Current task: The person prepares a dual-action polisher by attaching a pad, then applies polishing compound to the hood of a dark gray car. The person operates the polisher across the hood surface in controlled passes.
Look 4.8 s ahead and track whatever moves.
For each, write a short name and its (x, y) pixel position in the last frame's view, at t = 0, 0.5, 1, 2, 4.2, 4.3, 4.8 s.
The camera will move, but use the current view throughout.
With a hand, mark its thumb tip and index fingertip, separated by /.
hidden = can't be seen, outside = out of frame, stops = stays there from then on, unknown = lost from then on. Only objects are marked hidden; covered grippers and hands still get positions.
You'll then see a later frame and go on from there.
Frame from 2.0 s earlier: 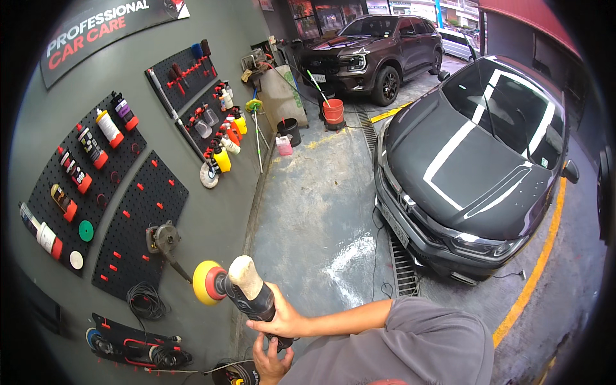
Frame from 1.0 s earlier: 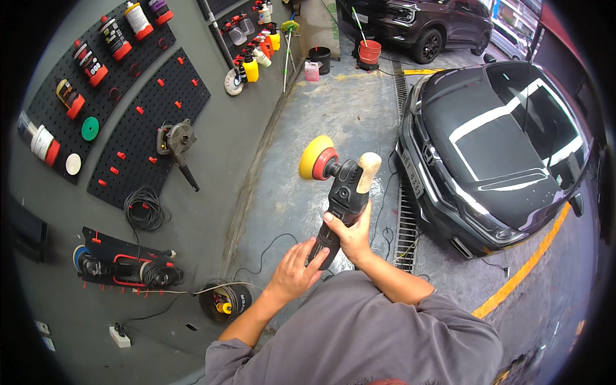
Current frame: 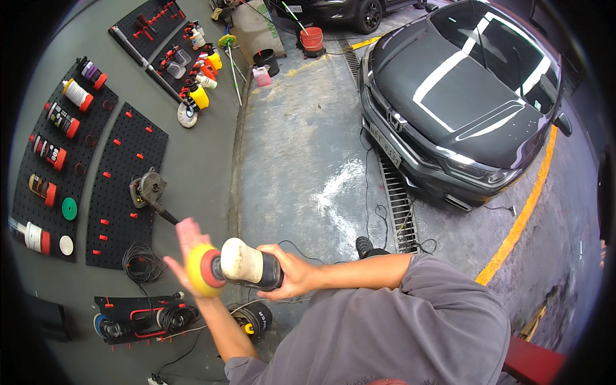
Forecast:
black corded polisher with yellow pad: (250, 268) (254, 259) (264, 212) (494, 225) (560, 163) (551, 157) (523, 144)
left hand: (162, 257)/(180, 223) (164, 260)/(183, 221) (295, 286)/(265, 265) (435, 291)/(456, 280) unknown
right hand: (263, 294)/(256, 249) (266, 288)/(262, 238) (257, 240)/(269, 195) (492, 232)/(490, 222) (558, 165)/(562, 161) (548, 161)/(553, 154) (522, 150)/(526, 142)

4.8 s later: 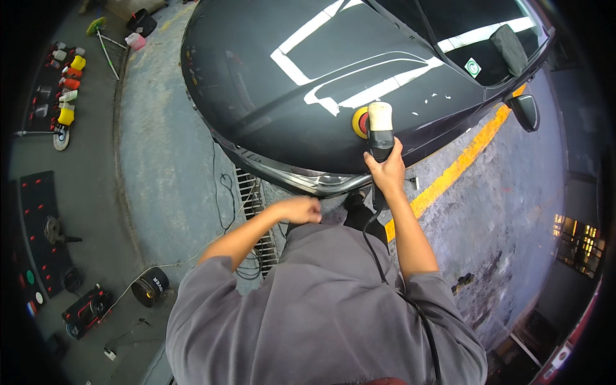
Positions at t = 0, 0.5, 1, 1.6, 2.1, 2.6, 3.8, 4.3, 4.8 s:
black corded polisher with yellow pad: (379, 142) (367, 143) (362, 139) (340, 145) (401, 121) (354, 128) (401, 126) (434, 142) (464, 117)
left hand: (324, 219)/(322, 210) (334, 182)/(331, 180) (362, 120)/(339, 118) (335, 127)/(317, 128) (394, 152)/(385, 150) (374, 168)/(369, 163) (402, 174)/(400, 170) (424, 191)/(416, 174) (407, 185)/(398, 171)
right hand: (368, 155)/(393, 138) (363, 161)/(384, 133) (360, 160)/(377, 135) (345, 167)/(359, 145) (388, 131)/(406, 130) (348, 142)/(368, 133) (390, 138)/(411, 131) (424, 152)/(442, 141) (454, 120)/(463, 125)

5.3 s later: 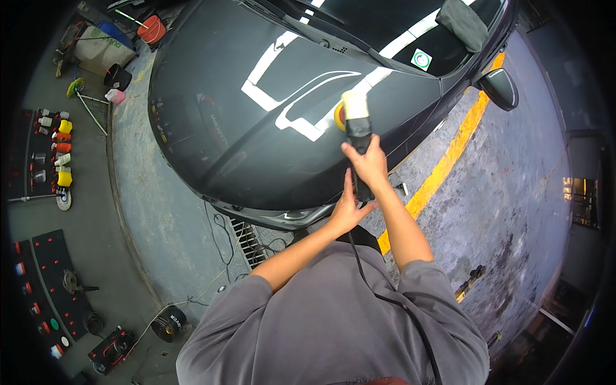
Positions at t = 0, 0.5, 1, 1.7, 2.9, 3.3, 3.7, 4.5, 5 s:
black corded polisher with yellow pad: (359, 134) (375, 109) (399, 111) (374, 105) (385, 96) (426, 106) (397, 120) (382, 122) (376, 149)
left hand: (377, 203)/(348, 169) (391, 175)/(361, 134) (396, 180)/(383, 135) (390, 169)/(364, 132) (397, 158)/(374, 119) (423, 166)/(401, 126) (411, 181)/(386, 145) (402, 185)/(372, 151) (397, 204)/(379, 172)
right hand: (346, 146)/(368, 137) (370, 125)/(379, 117) (393, 124)/(400, 119) (368, 122)/(381, 115) (378, 108)/(389, 106) (419, 115)/(420, 114) (392, 135)/(399, 127) (379, 141)/(391, 132) (381, 177)/(389, 156)

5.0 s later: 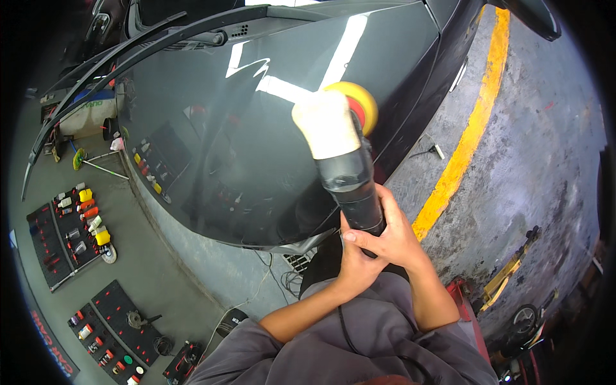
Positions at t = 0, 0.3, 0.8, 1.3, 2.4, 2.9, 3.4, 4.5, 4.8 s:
black corded polisher with yellow pad: (345, 170) (368, 155) (388, 109) (392, 73) (262, 206) (257, 202) (260, 207) (247, 214) (285, 153)
left hand: (393, 246)/(358, 204) (411, 245)/(367, 193) (398, 126)/(395, 122) (413, 87)/(392, 90) (265, 218)/(280, 199) (323, 268)/(263, 241) (322, 272)/(267, 245) (249, 232)/(268, 218) (294, 181)/(304, 181)
right hand: (347, 234)/(370, 176) (372, 217)/(388, 165) (399, 162)/(403, 127) (407, 119)/(400, 103) (281, 243)/(298, 204) (272, 231)/(292, 199) (273, 238)/(293, 205) (272, 241)/(280, 210) (314, 190)/(322, 160)

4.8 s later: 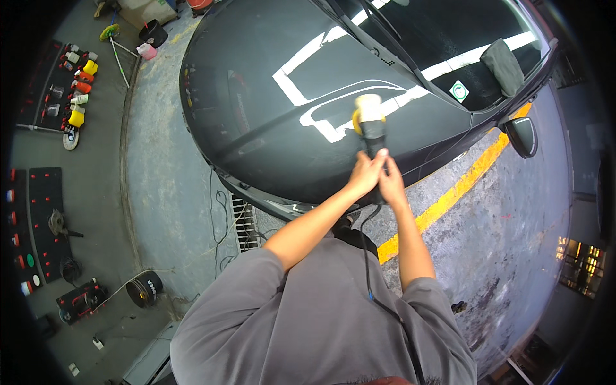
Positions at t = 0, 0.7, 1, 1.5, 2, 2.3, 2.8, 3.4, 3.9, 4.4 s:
black corded polisher with yellow pad: (373, 136) (326, 155) (294, 171) (394, 157) (331, 174) (281, 193) (365, 181) (310, 196) (314, 162) (313, 152)
left hand: (385, 150)/(368, 159) (334, 170)/(326, 176) (304, 180)/(305, 185) (399, 172)/(379, 175) (339, 190)/(322, 191) (291, 203)/(287, 202) (372, 199)/(352, 193) (320, 210)/(311, 204) (325, 177)/(311, 175) (321, 167)/(307, 169)
right hand: (376, 166)/(384, 154) (333, 186)/(340, 170) (306, 195)/(314, 179) (388, 183)/(389, 177) (334, 203)/(344, 189) (291, 218)/(305, 202) (362, 208)/(373, 198) (314, 223)/(327, 208) (317, 193)/(332, 177) (312, 183)/(331, 171)

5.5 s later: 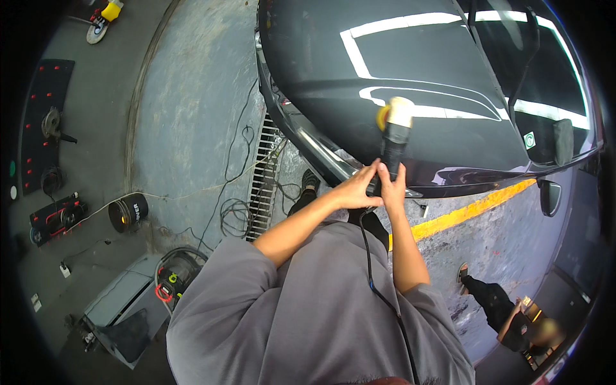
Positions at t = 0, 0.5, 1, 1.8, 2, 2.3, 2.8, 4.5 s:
black corded polisher with yellow pad: (394, 141) (304, 116) (334, 148) (337, 156) (341, 162) (333, 144) (414, 175) (411, 171)
left hand: (378, 202)/(376, 156) (310, 119)/(309, 120) (344, 154)/(336, 145) (348, 165)/(342, 152) (352, 170)/(349, 157) (345, 156)/(339, 146) (421, 196)/(406, 172) (419, 196)/(407, 169)
right hand: (380, 165)/(392, 160) (311, 149)/(331, 135) (338, 178)/(357, 162) (341, 186)/(361, 171) (345, 192)/(364, 177) (336, 177)/(354, 165) (396, 192)/(417, 189) (397, 193)/(412, 187)

